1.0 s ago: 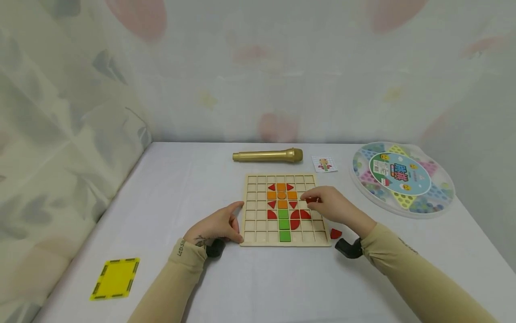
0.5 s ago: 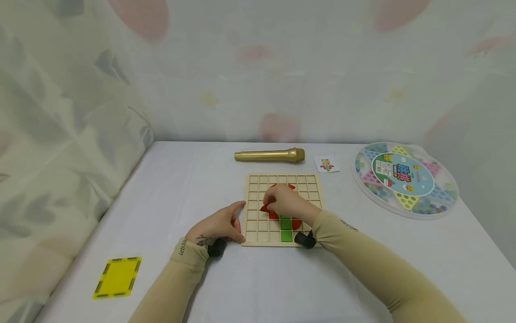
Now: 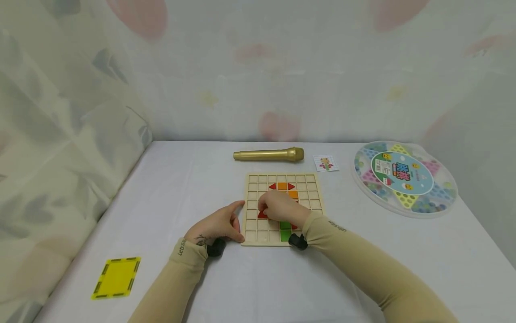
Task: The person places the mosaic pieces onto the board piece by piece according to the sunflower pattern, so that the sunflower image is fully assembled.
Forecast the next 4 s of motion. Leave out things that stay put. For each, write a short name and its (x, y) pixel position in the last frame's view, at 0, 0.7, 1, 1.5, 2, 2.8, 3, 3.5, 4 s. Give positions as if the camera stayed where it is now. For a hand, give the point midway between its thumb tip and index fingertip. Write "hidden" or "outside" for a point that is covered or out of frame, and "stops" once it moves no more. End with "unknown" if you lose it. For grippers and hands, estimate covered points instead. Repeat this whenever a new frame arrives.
red quarter-circle mosaic piece: (337, 233) (337, 233) (337, 233) (336, 233) (341, 229) (272, 219) (271, 222) stops
right hand: (257, 214) (270, 195) (312, 196) (331, 235) (336, 233) (268, 223) stops

